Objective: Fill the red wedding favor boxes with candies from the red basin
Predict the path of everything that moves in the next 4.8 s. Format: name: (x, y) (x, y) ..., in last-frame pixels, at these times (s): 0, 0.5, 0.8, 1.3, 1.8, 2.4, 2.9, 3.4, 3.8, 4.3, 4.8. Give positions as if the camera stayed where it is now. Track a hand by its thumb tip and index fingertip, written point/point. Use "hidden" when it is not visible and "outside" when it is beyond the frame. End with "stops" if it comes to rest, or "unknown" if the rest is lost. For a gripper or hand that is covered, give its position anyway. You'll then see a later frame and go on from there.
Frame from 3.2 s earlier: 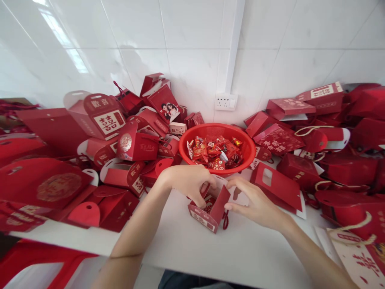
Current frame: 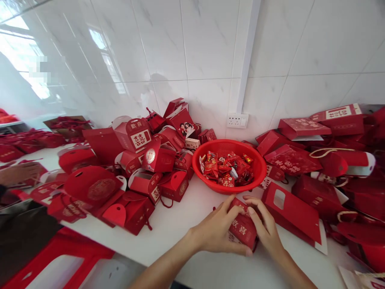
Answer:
red favor box with double-happiness label and cord handles: (242, 226) (225, 216) (224, 216) (226, 216) (225, 215) (217, 210) (220, 214) (221, 214) (226, 215) (225, 211) (225, 194)
left hand: (252, 261)/(247, 214) (232, 243)/(229, 208) (227, 232)/(226, 205) (225, 221)/(227, 202) (225, 211)/(224, 203) (217, 207)/(218, 198) (218, 210)/(221, 201) (205, 185)/(206, 176) (236, 198)/(239, 175) (236, 189)/(239, 172) (233, 164)/(237, 147)
right hand: (250, 208)/(245, 204) (244, 223)/(243, 194) (228, 236)/(234, 197) (231, 234)/(233, 198) (230, 232)/(237, 194) (232, 225)/(232, 202) (264, 204)/(261, 200) (250, 206)/(246, 189) (232, 196)/(225, 165) (233, 204)/(227, 163) (245, 188)/(245, 151)

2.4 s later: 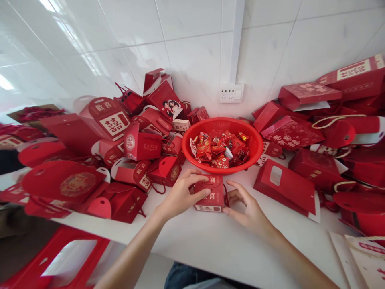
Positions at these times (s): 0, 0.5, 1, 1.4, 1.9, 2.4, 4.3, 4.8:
red favor box with double-happiness label and cord handles: (209, 193) (211, 197) (210, 201) (213, 203) (211, 200) (209, 182) (149, 143) (97, 163)
left hand: (208, 190)/(210, 181) (210, 194)/(212, 184) (189, 171)/(192, 160) (224, 184)/(227, 157) (225, 173)/(228, 153) (218, 145)/(223, 120) (103, 64)/(121, 36) unknown
right hand: (224, 207)/(225, 184) (258, 185)/(255, 180) (242, 190)/(237, 172) (217, 184)/(209, 146) (218, 194)/(210, 143) (234, 174)/(234, 126) (240, 123)/(239, 112) (272, 117)/(272, 107)

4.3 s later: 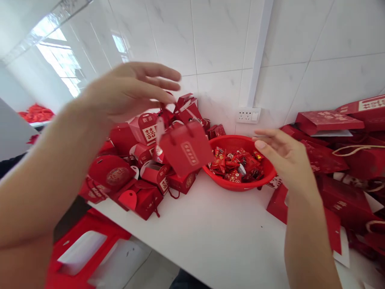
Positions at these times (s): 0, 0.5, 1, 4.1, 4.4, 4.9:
red favor box with double-happiness label and cord handles: (185, 148) (151, 157) (115, 166) (135, 183) stops
right hand: (255, 141)/(254, 132) (283, 139)/(283, 130) (275, 141)/(275, 133) (359, 144)/(362, 138) outside (353, 191)/(359, 192)

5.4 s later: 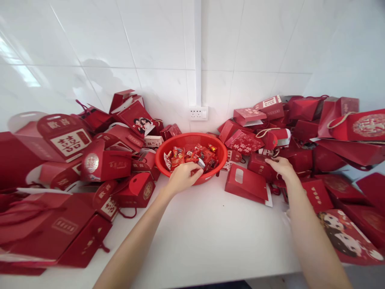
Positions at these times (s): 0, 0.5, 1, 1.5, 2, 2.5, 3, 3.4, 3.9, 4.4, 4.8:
red favor box with round gold emblem and white interior: (262, 165) (263, 162) (239, 170) (195, 213) (177, 220) (180, 222) (171, 222) (187, 210) (190, 201) stops
left hand: (200, 170)/(202, 174) (200, 170)/(201, 175) (198, 165)/(200, 163) (198, 199)/(199, 195) (181, 218)/(190, 191) (179, 219)/(188, 187) (174, 212)/(179, 183) (169, 212)/(177, 191) (171, 192)/(178, 182) (186, 154)/(191, 152) (188, 156)/(194, 148)
right hand: (263, 159)/(267, 160) (268, 154)/(271, 150) (252, 163)/(248, 158) (210, 234)/(201, 239) (213, 213)/(213, 216) (195, 218)/(194, 209) (193, 215)/(187, 209) (204, 192)/(198, 191) (208, 147)/(205, 146) (203, 151)/(205, 149) (206, 145)/(206, 142)

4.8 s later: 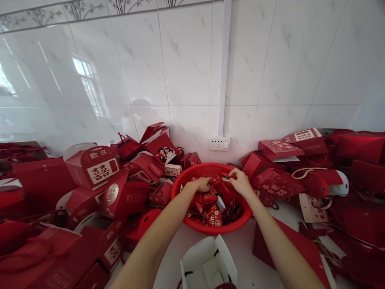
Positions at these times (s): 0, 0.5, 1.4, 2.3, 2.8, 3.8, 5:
handful of red, white and gold wrapped candies: (227, 178) (240, 181) (241, 183) (240, 183) (243, 182) (242, 184) (242, 185)
small red and white wrapped candy: hidden hidden (215, 180) (226, 176) (233, 182) (232, 184) (232, 186)
left hand: (208, 191)/(214, 180) (213, 195)/(213, 193) (218, 175)/(215, 178) (224, 172)/(220, 173) (221, 181)/(226, 183) unknown
right hand: (229, 180)/(229, 177) (240, 172)/(241, 172) (240, 174)/(239, 172) (232, 176)/(234, 172) (237, 174)/(241, 173) stops

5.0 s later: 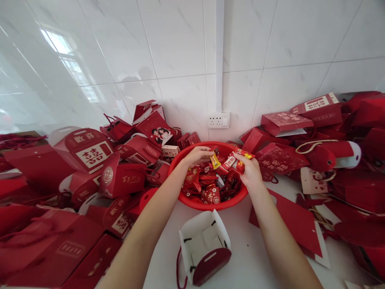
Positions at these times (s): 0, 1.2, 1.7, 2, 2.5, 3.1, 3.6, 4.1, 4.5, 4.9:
yellow wrapped candy: (215, 161) (213, 169) (221, 171) (222, 152) (226, 157) (226, 159) (227, 158) (227, 158) (220, 157) hidden
left hand: (218, 155)/(211, 154) (224, 162)/(222, 159) (229, 166)/(228, 165) (223, 146)/(220, 151) (230, 161)/(230, 154) (231, 162)/(232, 157) (229, 169)/(231, 153) (231, 169)/(231, 157) (222, 162)/(222, 160) (220, 186)/(227, 182)

